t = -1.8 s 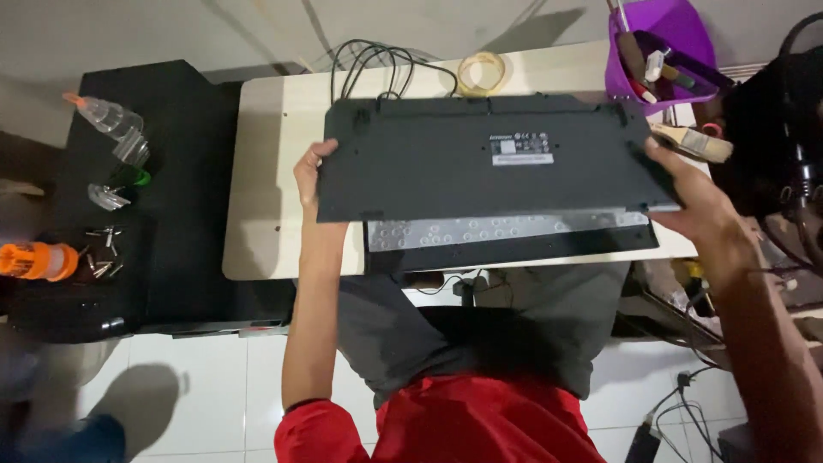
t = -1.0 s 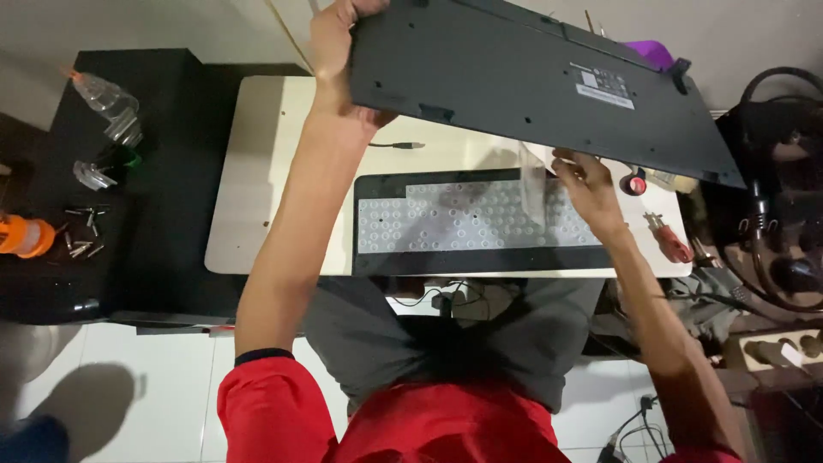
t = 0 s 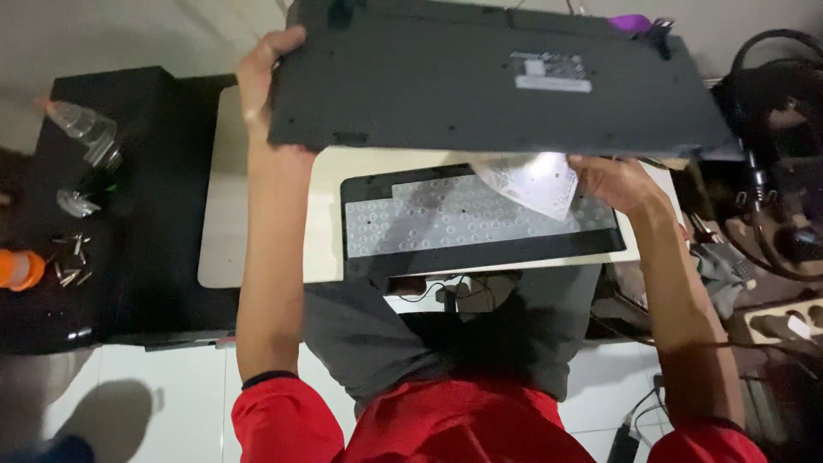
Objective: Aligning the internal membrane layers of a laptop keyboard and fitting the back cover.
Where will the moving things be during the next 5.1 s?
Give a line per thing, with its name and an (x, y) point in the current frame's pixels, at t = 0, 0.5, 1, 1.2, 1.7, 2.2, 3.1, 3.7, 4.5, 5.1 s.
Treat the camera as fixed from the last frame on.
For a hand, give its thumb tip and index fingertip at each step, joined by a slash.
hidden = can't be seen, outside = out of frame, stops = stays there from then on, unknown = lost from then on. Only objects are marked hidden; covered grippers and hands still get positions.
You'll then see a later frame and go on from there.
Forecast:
black keyboard back cover: (499, 77) (466, 167) (462, 192) (465, 196) (473, 194) (482, 197) (487, 173) (483, 196) stops
left hand: (289, 40)/(308, 36) (299, 149)/(306, 147) (313, 182)/(314, 184) (318, 191)/(319, 190) (323, 189)/(329, 193) (341, 190)/(343, 191) (340, 159)/(344, 158) (350, 186)/(355, 190) (355, 187)/(333, 165) (358, 185)/(334, 162)
right hand: (575, 160)/(590, 173) (626, 161)/(618, 166) (603, 164)/(603, 159) (592, 170)/(601, 161) (592, 168)/(603, 152) (596, 169)/(605, 163) (612, 155)/(617, 145) (597, 176)/(605, 170) (593, 168)/(598, 166) unknown

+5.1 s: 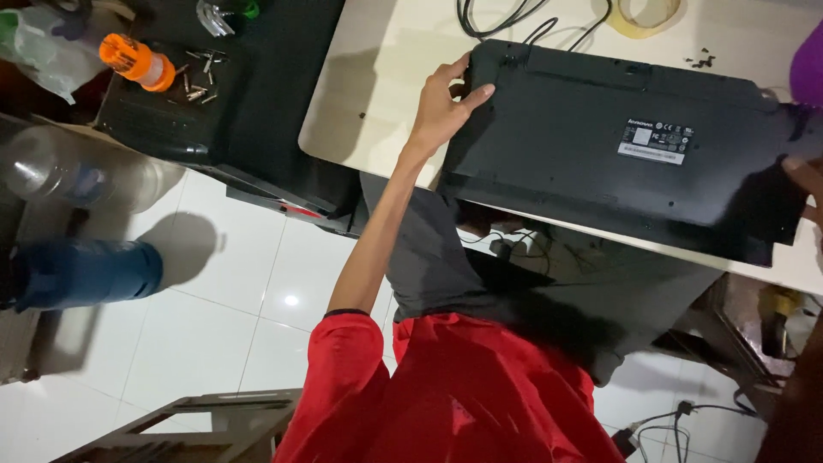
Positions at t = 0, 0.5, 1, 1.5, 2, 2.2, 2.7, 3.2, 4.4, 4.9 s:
black keyboard back cover: (625, 144) (655, 102) (630, 120) (629, 134) (657, 92) (646, 104) (632, 125) (623, 133) outside outside
clear plastic membrane sheet: hidden hidden hidden hidden hidden hidden hidden hidden (699, 87) (698, 25)
left hand: (491, 87)/(470, 54) (504, 30)/(497, 30) (488, 58)/(493, 32) (478, 75)/(474, 34) (512, 9)/(477, 16) (503, 34)/(479, 22) (492, 82)/(475, 60) (485, 82)/(477, 58) unknown

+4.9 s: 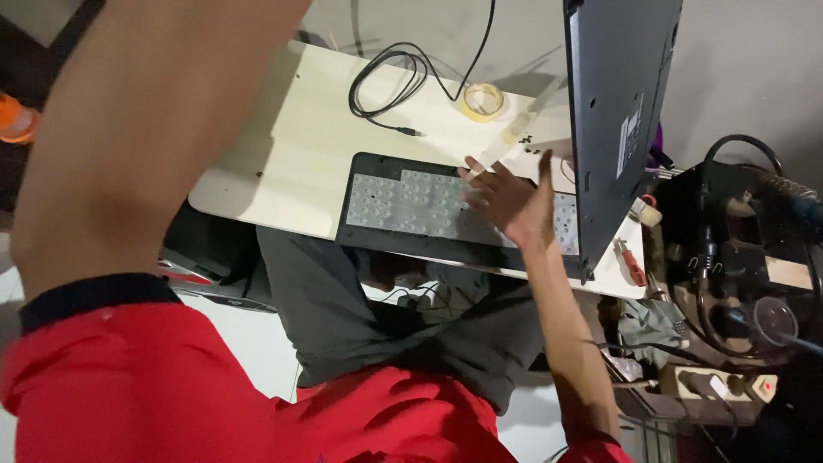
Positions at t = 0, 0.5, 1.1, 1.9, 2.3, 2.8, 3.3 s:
black keyboard back cover: (563, 105) (541, 102) (518, 136) (481, 196) (481, 205) (483, 210) (487, 208)
right hand: (552, 156)/(489, 151) (571, 226)/(567, 215) (635, 201)/(629, 195) (587, 199)/(603, 191) (589, 206)/(601, 196) (591, 211)/(599, 201) (589, 217)/(595, 200)

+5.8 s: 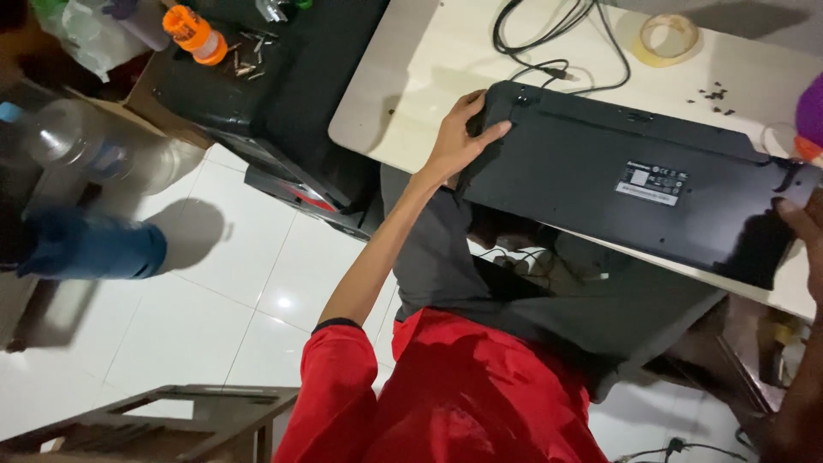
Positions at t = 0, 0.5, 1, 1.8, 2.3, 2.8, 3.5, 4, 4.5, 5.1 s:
black keyboard back cover: (630, 183) (627, 179) (618, 180) (618, 184) (617, 184) (615, 174) (628, 158) (636, 156) stops
keyboard front case with rubber domes: hidden hidden hidden hidden hidden (621, 178) (646, 151) (661, 142) (670, 136) (665, 133)
left hand: (505, 125)/(499, 92) (523, 122)/(509, 89) (519, 125)/(499, 94) (511, 129)/(492, 97) (506, 130)/(483, 102) (506, 104)/(485, 82) (495, 81)/(488, 56) (485, 59)/(487, 64) (482, 66)/(482, 70) (500, 61)/(493, 69)
right hand: (780, 200)/(809, 222) (779, 203)/(802, 190) (762, 200)/(783, 194) (751, 210)/(782, 198) (751, 206)/(779, 203) (761, 195)/(792, 194) (808, 173)/outside (821, 184)/outside outside outside

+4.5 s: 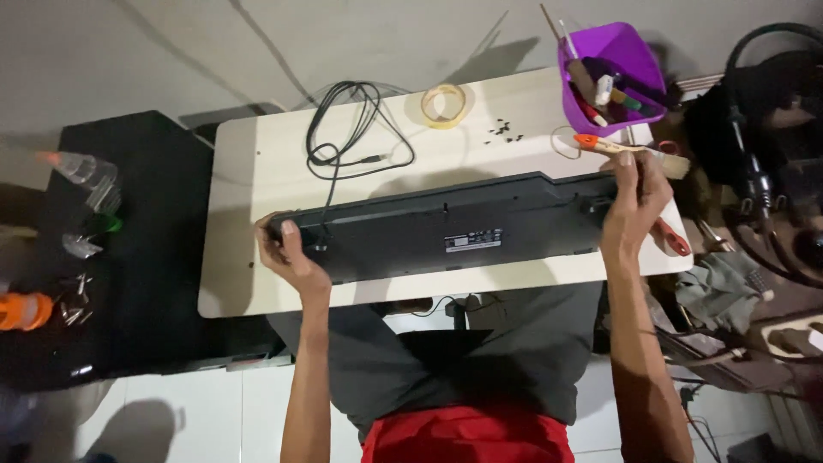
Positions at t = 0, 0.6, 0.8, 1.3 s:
right hand: (625, 152)/(603, 170) (629, 149)/(617, 176) (631, 149)/(624, 180) (638, 153)/(627, 182)

